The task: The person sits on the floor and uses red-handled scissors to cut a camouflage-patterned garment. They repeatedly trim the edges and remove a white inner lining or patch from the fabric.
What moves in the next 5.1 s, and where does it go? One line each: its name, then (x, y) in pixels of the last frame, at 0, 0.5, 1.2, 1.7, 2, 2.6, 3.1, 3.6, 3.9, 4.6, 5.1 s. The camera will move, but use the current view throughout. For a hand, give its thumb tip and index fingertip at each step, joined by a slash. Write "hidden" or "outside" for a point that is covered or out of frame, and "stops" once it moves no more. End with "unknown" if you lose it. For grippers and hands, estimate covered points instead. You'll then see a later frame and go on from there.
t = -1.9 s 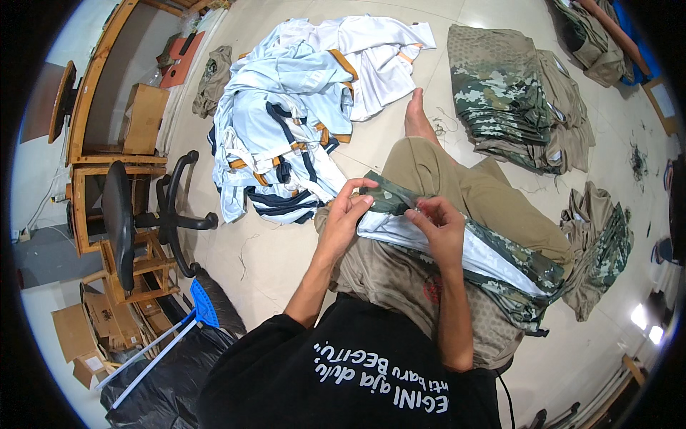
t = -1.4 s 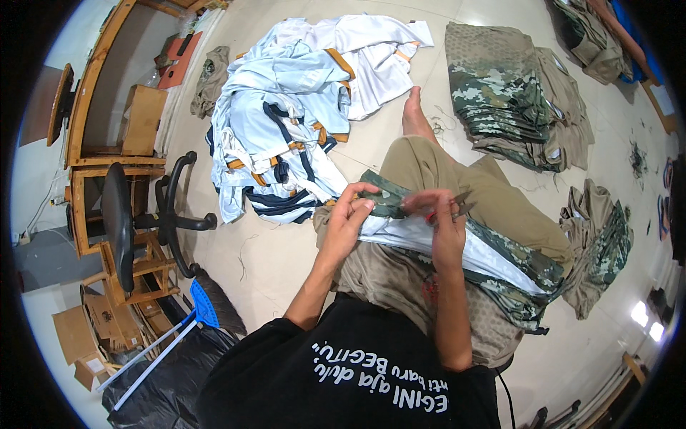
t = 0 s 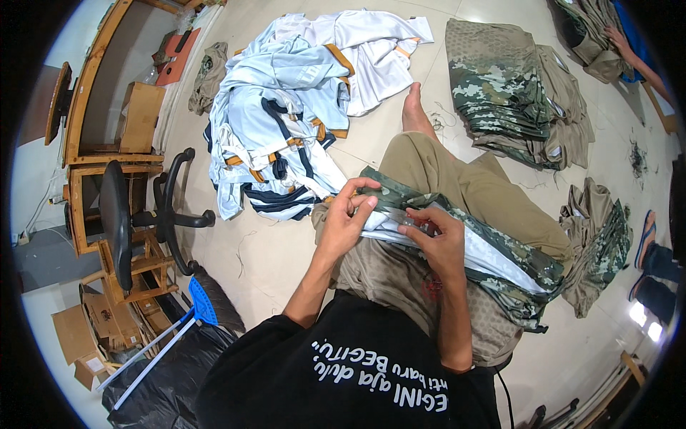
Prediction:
red-handled scissors: (407, 220) (409, 218) (440, 208) (496, 193) (455, 180) (458, 192) (571, 314) (518, 358) (575, 327) (563, 289) (585, 288)
camouflage garment with white lining: (456, 261) (455, 259) (455, 258) (452, 258) (450, 258) (446, 254) (452, 263) (438, 280) (446, 278) (446, 270) (455, 268)
left hand: (376, 202)/(376, 187) (375, 200)/(376, 187) (370, 196)/(371, 183) (365, 194)/(367, 182) (373, 211)/(376, 201) (410, 295)/(418, 263) (422, 228)/(407, 210) (292, 256)/(305, 257) (361, 209)/(360, 206) (545, 269)/(549, 261) (554, 266)/(558, 259)
right hand: (402, 230)/(411, 213) (405, 227)/(412, 212) (419, 207)/(425, 206) (480, 183)/(474, 194) (437, 182)/(445, 189) (442, 191)/(437, 196) (569, 296)/(566, 299) (510, 361)/(514, 351) (567, 314)/(561, 315) (557, 275)/(556, 270) (579, 272)/(576, 272)

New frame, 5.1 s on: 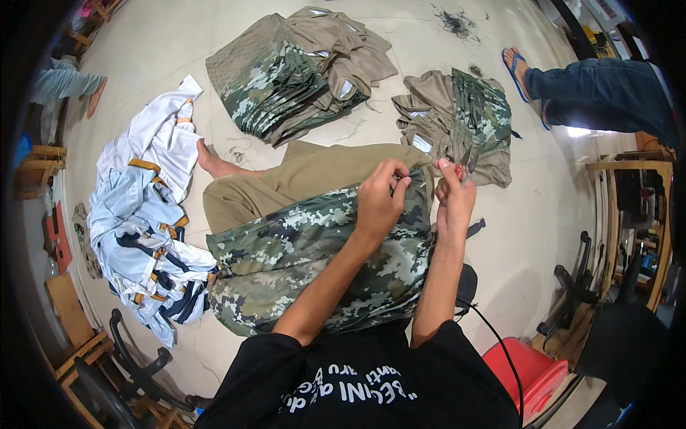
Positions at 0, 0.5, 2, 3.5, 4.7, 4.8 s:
red-handled scissors: (464, 168) (448, 180) (429, 200) (449, 202) (454, 177) (458, 175)
left hand: (410, 181)/(407, 173) (417, 172)/(407, 173) (410, 161)/(409, 174) (400, 177)/(396, 174) (422, 152)/(413, 160) (423, 148)/(413, 157)
right hand: (443, 163)/(441, 165) (434, 172)/(436, 170) (420, 204)/(430, 198) (423, 185)/(422, 198) (433, 171)/(445, 190) (436, 166)/(443, 180)

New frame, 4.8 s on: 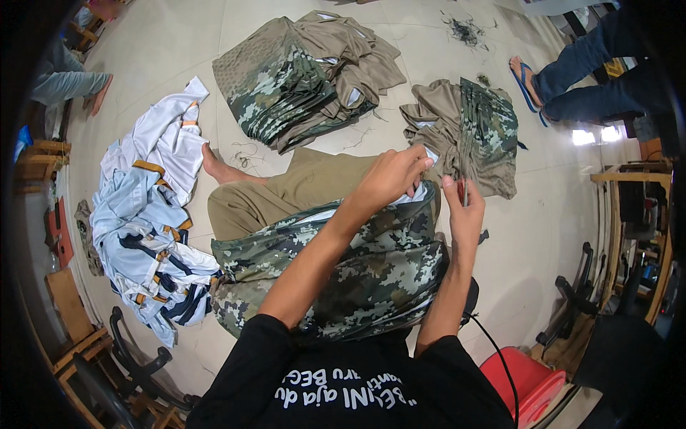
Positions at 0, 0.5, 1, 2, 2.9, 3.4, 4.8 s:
red-handled scissors: (464, 189) (459, 159) (455, 186) (449, 186) (447, 180) (447, 180) (441, 191)
left hand: (430, 161)/(420, 170) (429, 174)/(419, 170) (423, 151)/(418, 158) (423, 161)/(418, 170) (429, 161)/(418, 164) (431, 165)/(419, 169) (244, 149)/(227, 126)
right hand: (443, 180)/(450, 193) (432, 158)/(434, 164) (431, 179)/(438, 188) (435, 183)/(439, 188) (440, 185)/(455, 186) (438, 187)/(455, 184) (422, 190)/(425, 198)

